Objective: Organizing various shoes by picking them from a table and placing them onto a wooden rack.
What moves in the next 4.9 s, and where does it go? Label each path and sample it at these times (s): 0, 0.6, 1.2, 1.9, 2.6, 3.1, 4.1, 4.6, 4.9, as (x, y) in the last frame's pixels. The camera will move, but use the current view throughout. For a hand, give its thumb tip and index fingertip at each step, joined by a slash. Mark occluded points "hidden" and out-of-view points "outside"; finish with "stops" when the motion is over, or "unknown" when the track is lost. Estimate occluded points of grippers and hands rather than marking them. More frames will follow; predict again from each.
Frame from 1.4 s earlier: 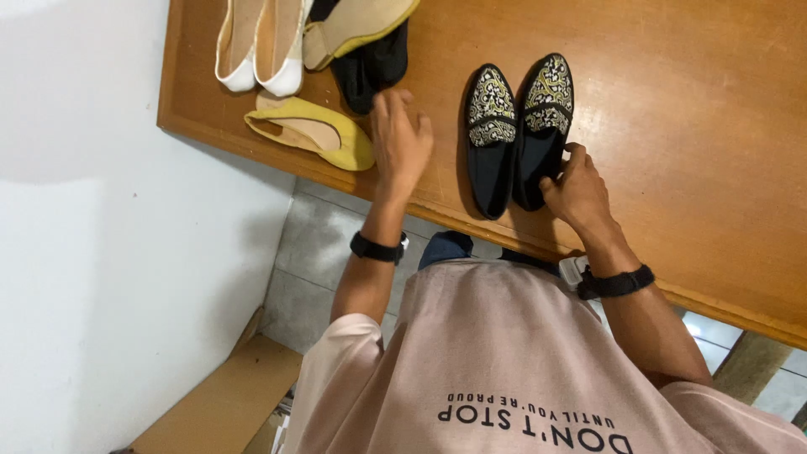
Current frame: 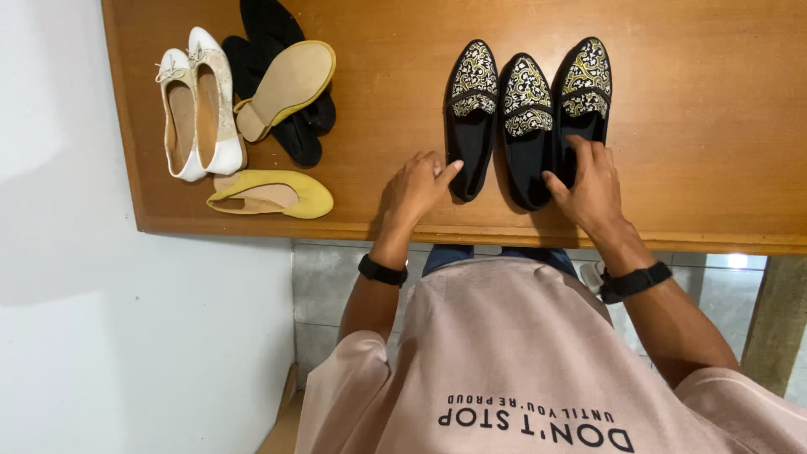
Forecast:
black loafer with gold pattern: (527, 130) (527, 130) (527, 130) (516, 134) (561, 134) (595, 158) (798, 288) outside outside
black loafer with gold pattern: (584, 111) (623, 114) (624, 143) (646, 157) stops
black loafer with gold pattern: (470, 120) (481, 138) (483, 151) (468, 147) (508, 138) (554, 154) (803, 292) outside outside
left hand: (464, 165)/(438, 177) (478, 208)/(452, 172) (477, 196)/(449, 175) (472, 191)/(450, 174) (493, 192)/(477, 164) (529, 222)/(504, 176) (696, 314)/(706, 288) outside outside
right hand: (548, 176)/(570, 138) (553, 176)/(571, 151) (554, 199)/(562, 181) (531, 197)/(544, 185) (537, 205)/(587, 156) (553, 236)/(604, 190) (765, 361)/outside outside outside

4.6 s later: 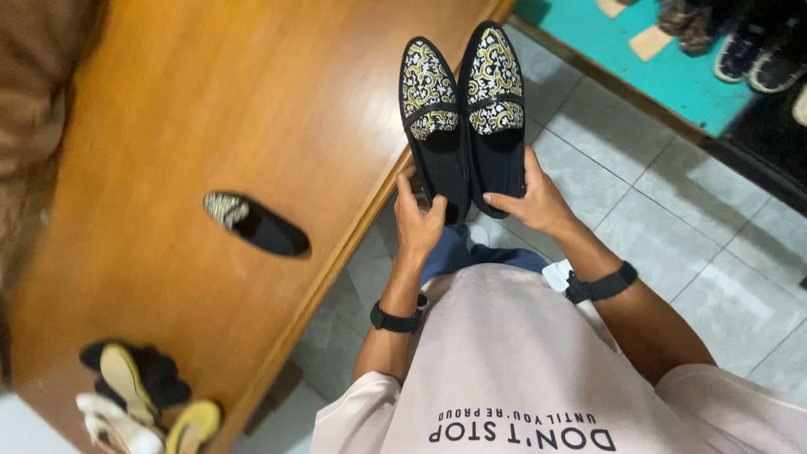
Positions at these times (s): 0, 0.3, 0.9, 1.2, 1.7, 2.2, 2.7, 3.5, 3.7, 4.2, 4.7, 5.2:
black loafer with gold pattern: (494, 117) (561, 93) (790, 188) outside outside outside outside outside outside outside outside hidden
black loafer with gold pattern: (434, 129) (492, 103) (765, 136) outside outside outside outside outside outside outside outside hidden
left hand: (439, 194)/(419, 167) (480, 176)/(464, 151) (673, 168)/(680, 150) (755, 219)/(759, 212) outside outside outside outside outside outside outside (691, 360)/(689, 347)
right hand: (486, 197)/(507, 140) (562, 162)/(572, 123) (758, 238)/(742, 226) outside outside outside outside outside outside outside outside outside

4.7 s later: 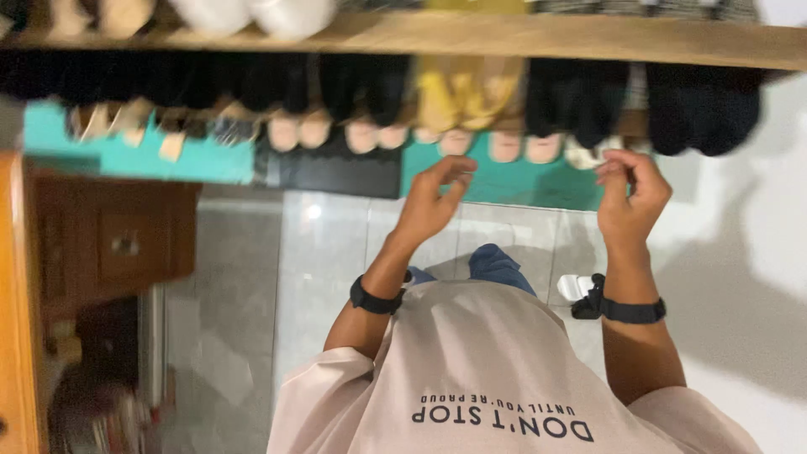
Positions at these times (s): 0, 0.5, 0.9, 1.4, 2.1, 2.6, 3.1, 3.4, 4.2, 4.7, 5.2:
left hand: (467, 181)/(475, 167) (129, 367)/(128, 357) (85, 442)/(84, 435) outside outside outside outside outside outside outside outside
right hand: (618, 160)/(607, 154) (253, 215)/(249, 214) (100, 244)/(99, 246) outside outside outside outside outside outside outside outside

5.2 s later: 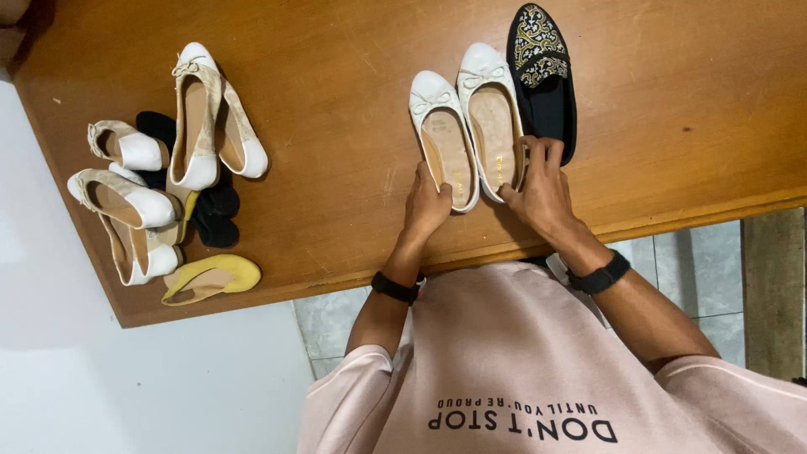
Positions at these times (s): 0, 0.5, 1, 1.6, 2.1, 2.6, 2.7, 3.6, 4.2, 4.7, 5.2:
white ballet flat with bow: (492, 121) (482, 129) (493, 166) (659, 240) (781, 399) outside outside outside outside outside outside
white ballet flat with bow: (443, 140) (436, 145) (440, 161) (612, 201) (768, 342) outside outside outside outside outside outside
left hand: (446, 185)/(430, 165) (442, 198)/(433, 178) (442, 233)/(439, 209) (649, 325)/(649, 302) outside outside outside outside outside outside outside
right hand: (507, 187)/(523, 137) (501, 194)/(515, 154) (504, 247)/(529, 213) (675, 356)/(720, 340) outside outside outside outside outside outside outside

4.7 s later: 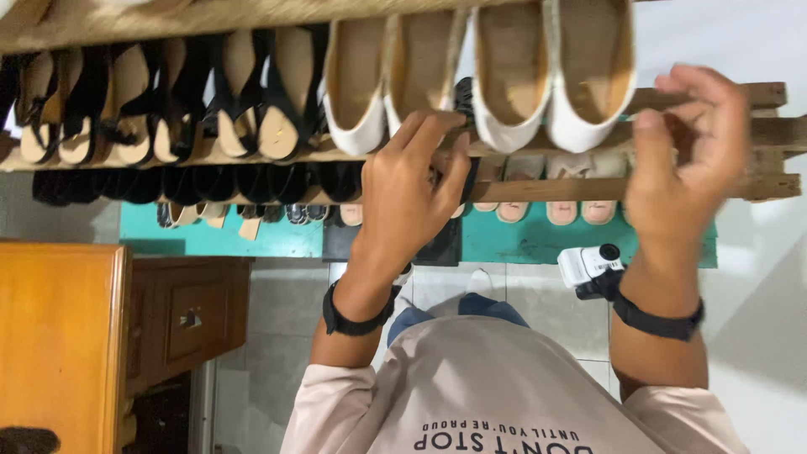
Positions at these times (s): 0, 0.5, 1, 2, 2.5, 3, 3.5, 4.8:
black loafer with gold pattern: hidden hidden outside outside outside outside outside (37, 411)
left hand: (463, 141)/(456, 120) (167, 353)/(171, 349) outside outside outside outside outside outside
right hand: (643, 113)/(676, 78) (286, 309)/(279, 299) (136, 397)/(132, 394) outside outside outside outside outside/(17, 431)

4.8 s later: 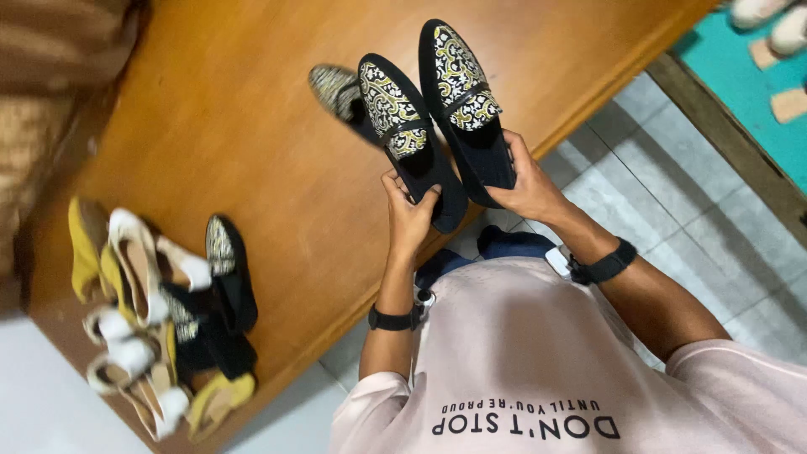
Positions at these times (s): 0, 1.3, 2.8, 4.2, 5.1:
black loafer with gold pattern: (467, 111) outside outside hidden hidden
black loafer with gold pattern: (409, 139) outside outside hidden hidden
left hand: (437, 188)/(408, 167) outside outside outside (407, 357)/(402, 347)
right hand: (480, 184)/(492, 131) outside outside outside (517, 214)/(506, 212)

